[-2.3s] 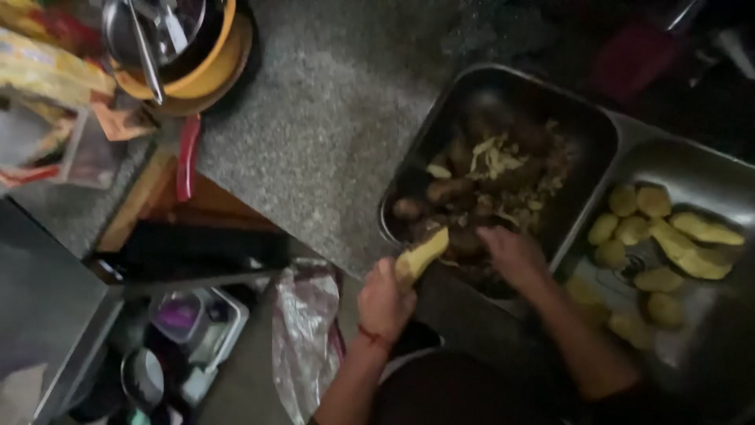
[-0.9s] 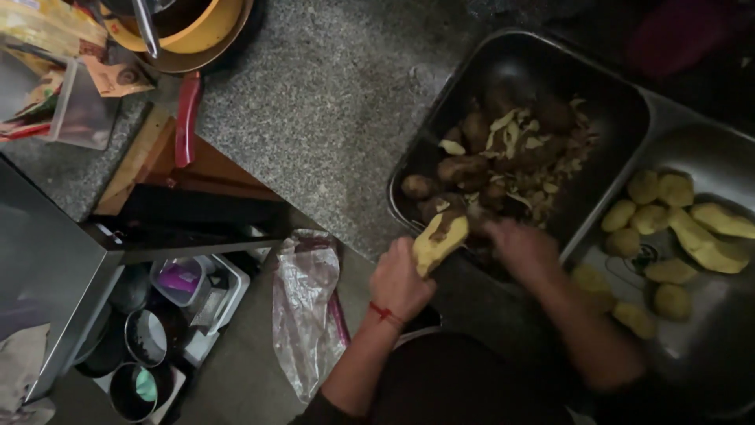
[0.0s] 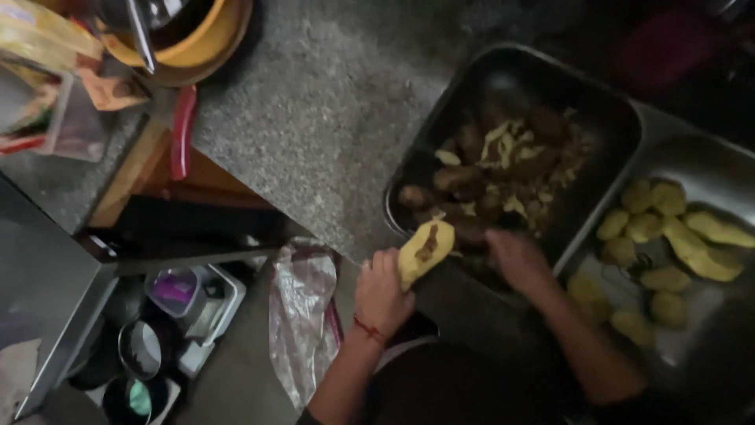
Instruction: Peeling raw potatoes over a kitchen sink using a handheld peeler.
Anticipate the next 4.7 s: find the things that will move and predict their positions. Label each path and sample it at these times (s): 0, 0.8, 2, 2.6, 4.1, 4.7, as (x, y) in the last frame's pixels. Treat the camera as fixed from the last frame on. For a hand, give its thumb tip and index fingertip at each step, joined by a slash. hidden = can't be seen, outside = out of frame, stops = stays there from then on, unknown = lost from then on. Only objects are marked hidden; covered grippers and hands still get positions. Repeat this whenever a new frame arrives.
oval yellow potato: (425, 250) (425, 250) (448, 256) (627, 288) stops
long knobbly potato: hidden hidden hidden hidden (444, 197) (434, 178)
red-handled peeler: hidden hidden hidden hidden (462, 235) (487, 241)
left hand: (407, 289)/(397, 250) (416, 284)/(398, 258) (463, 287)/(443, 250) (527, 183)/(534, 161) (418, 190)/(444, 188) (410, 181)/(421, 168)
right hand: (490, 233)/(490, 253) (482, 251)/(474, 239) (493, 255)/(492, 249) (511, 272)/(510, 261) (463, 243)/(472, 248) (491, 248)/(494, 243)

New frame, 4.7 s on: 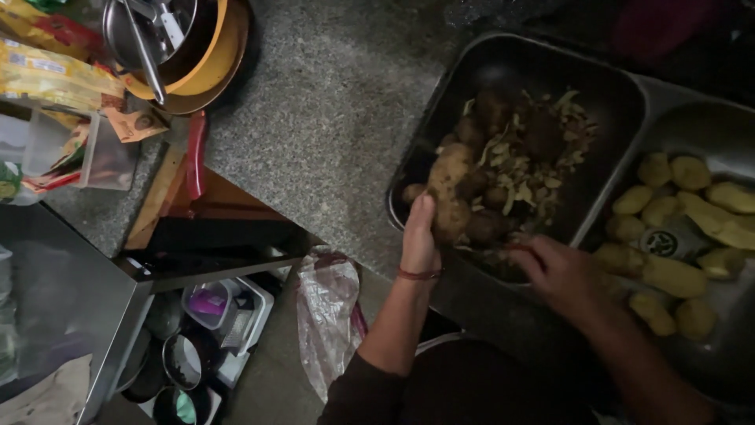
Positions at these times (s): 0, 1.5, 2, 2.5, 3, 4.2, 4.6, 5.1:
long knobbly potato: (449, 191) (439, 232) (446, 254) (447, 255) (456, 261) (449, 257) stops
red-handled peeler: (510, 249) (525, 192) hidden hidden hidden hidden hidden (478, 252)
left hand: (425, 197)/(436, 183) (412, 226)/(436, 219) (423, 256)/(432, 239) (423, 266)/(431, 245) (442, 290)/(438, 255) (457, 296)/(442, 245) (459, 297)/(440, 245) (461, 290)/(443, 247)
right hand: (514, 256)/(517, 251) (528, 200)/(538, 219) (500, 231)/(505, 244) (513, 227)/(510, 229) (512, 233)/(504, 244) (501, 259)/(497, 247) (506, 239)/(505, 246) (491, 270)/(485, 260)

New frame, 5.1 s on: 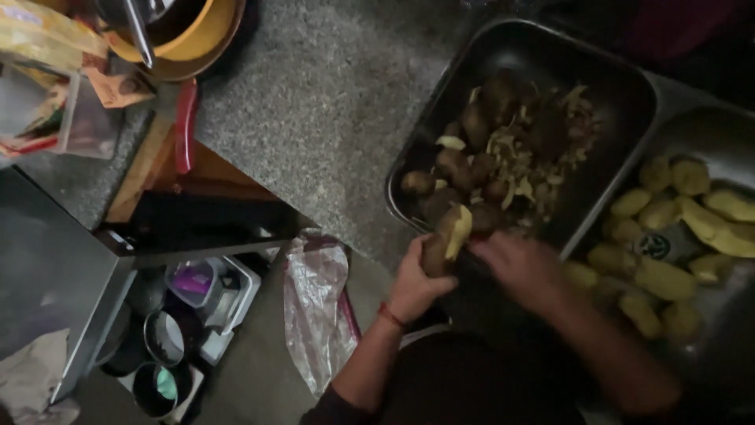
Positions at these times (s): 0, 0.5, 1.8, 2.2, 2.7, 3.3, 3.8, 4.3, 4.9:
red-handled peeler: (472, 241) (487, 237) (510, 221) (502, 227) (493, 235) (482, 244) (466, 266) (458, 261) (488, 230)
left hand: (453, 280)/(438, 235) (445, 285)/(431, 237) (446, 281)/(434, 241) (432, 278)/(432, 239) (445, 274)/(424, 242) (449, 289)/(420, 241) (445, 271)/(418, 235) (446, 276)/(420, 239) (449, 287)/(416, 247)
right hand: (484, 259)/(479, 250) (498, 235)/(497, 239) (508, 225)/(515, 243) (509, 239)/(505, 227) (499, 252)/(491, 237) (491, 242)/(505, 257) (476, 279)/(486, 280) (468, 265)/(473, 259) (487, 231)/(507, 240)

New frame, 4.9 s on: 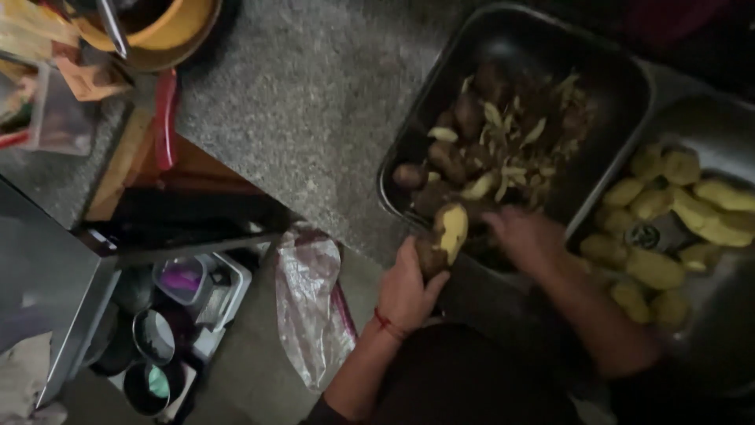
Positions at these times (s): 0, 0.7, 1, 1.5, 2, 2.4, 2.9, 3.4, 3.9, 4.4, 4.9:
long knobbly potato: (442, 240) (438, 237) stops
red-handled peeler: (486, 217) (462, 244) (500, 203) (482, 213) (462, 224) (497, 192) (471, 219) (485, 214) (500, 208) (467, 229) (480, 220)
left hand: (445, 275)/(413, 233) (438, 270)/(406, 231) (435, 273)/(407, 232) (431, 272)/(403, 235) (432, 262)/(406, 238) (432, 261)/(404, 237) (429, 267)/(409, 239) (435, 272)/(416, 241) (417, 269)/(418, 236) (418, 260)/(422, 236) (422, 269)/(414, 239)
right hand: (485, 219)/(504, 228) (466, 256)/(472, 259) (495, 206)/(511, 218) (482, 211)/(492, 229) (468, 236)/(478, 242) (496, 197)/(511, 213) (480, 215)/(494, 235) (482, 228)/(481, 218) (500, 216)/(512, 227) (480, 247)/(473, 233) (494, 231)/(490, 223)

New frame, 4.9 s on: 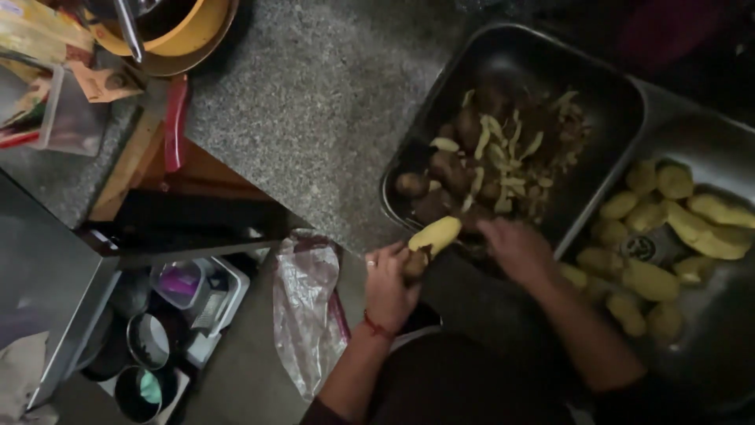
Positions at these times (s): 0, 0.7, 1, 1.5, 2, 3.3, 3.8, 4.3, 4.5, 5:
long knobbly potato: (428, 243) (423, 239) (418, 247) (429, 255) (432, 250) (431, 255) (437, 257) (437, 262) (438, 264) (434, 269)
red-handled peeler: (473, 231) (492, 217) (463, 239) (450, 248) (449, 246) (453, 248) (461, 248) (475, 256) (507, 226) (505, 212)
left hand: (417, 279)/(409, 249) (404, 254)/(386, 214) (386, 221)/(414, 210) (402, 225)/(423, 209) (404, 216)/(430, 202) (415, 228)/(442, 235) (416, 228)/(440, 226) (422, 239)/(450, 241) (422, 241)/(450, 242) (434, 268)/(448, 247)
right hand: (488, 242)/(484, 234) (476, 226)/(465, 221) (477, 237)/(457, 243) (460, 264)/(462, 256) (453, 263)/(466, 272) (465, 264)/(476, 267) (471, 263)/(476, 267) (472, 269)/(481, 264) (513, 230)/(525, 242) (504, 220)/(512, 232)

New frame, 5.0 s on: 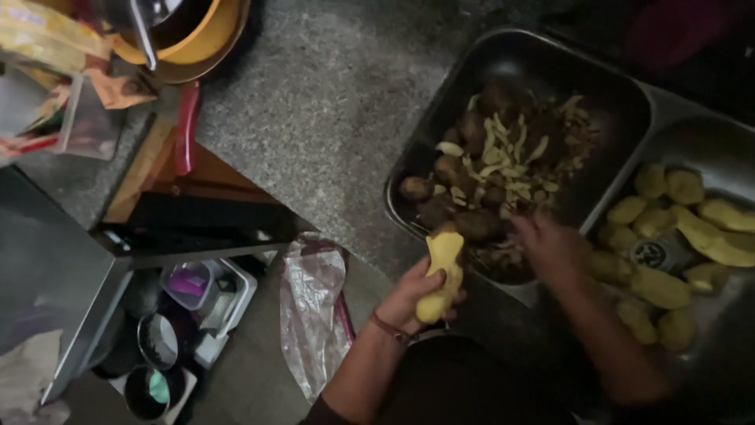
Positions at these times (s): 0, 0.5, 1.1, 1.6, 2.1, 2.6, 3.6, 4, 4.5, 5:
long knobbly potato: (441, 272) (444, 270) (446, 257) (451, 260) (449, 258) (448, 252) (449, 248) (458, 224) (461, 229) (458, 232)
red-handled peeler: (512, 215) (503, 228) (490, 246) (499, 250) (489, 256) (471, 274) (498, 252) hidden hidden hidden
left hand: (441, 271)/(455, 249) (447, 272)/(454, 235) (463, 285)/(444, 233) (458, 273)/(445, 235) (452, 263)/(444, 233) (463, 278)/(450, 235) (450, 269)/(438, 225) (440, 219)/(441, 201) (458, 255)/(443, 221) (453, 258)/(437, 217)
right hand: (511, 222)/(519, 234) (510, 236)/(507, 241) (494, 255)/(491, 260) (508, 244)/(501, 254) (503, 257)/(500, 264) (476, 284)/(489, 277) (506, 241)/(509, 252) (539, 225)/(546, 246) (500, 239)/(512, 237) (494, 240)/(503, 243)

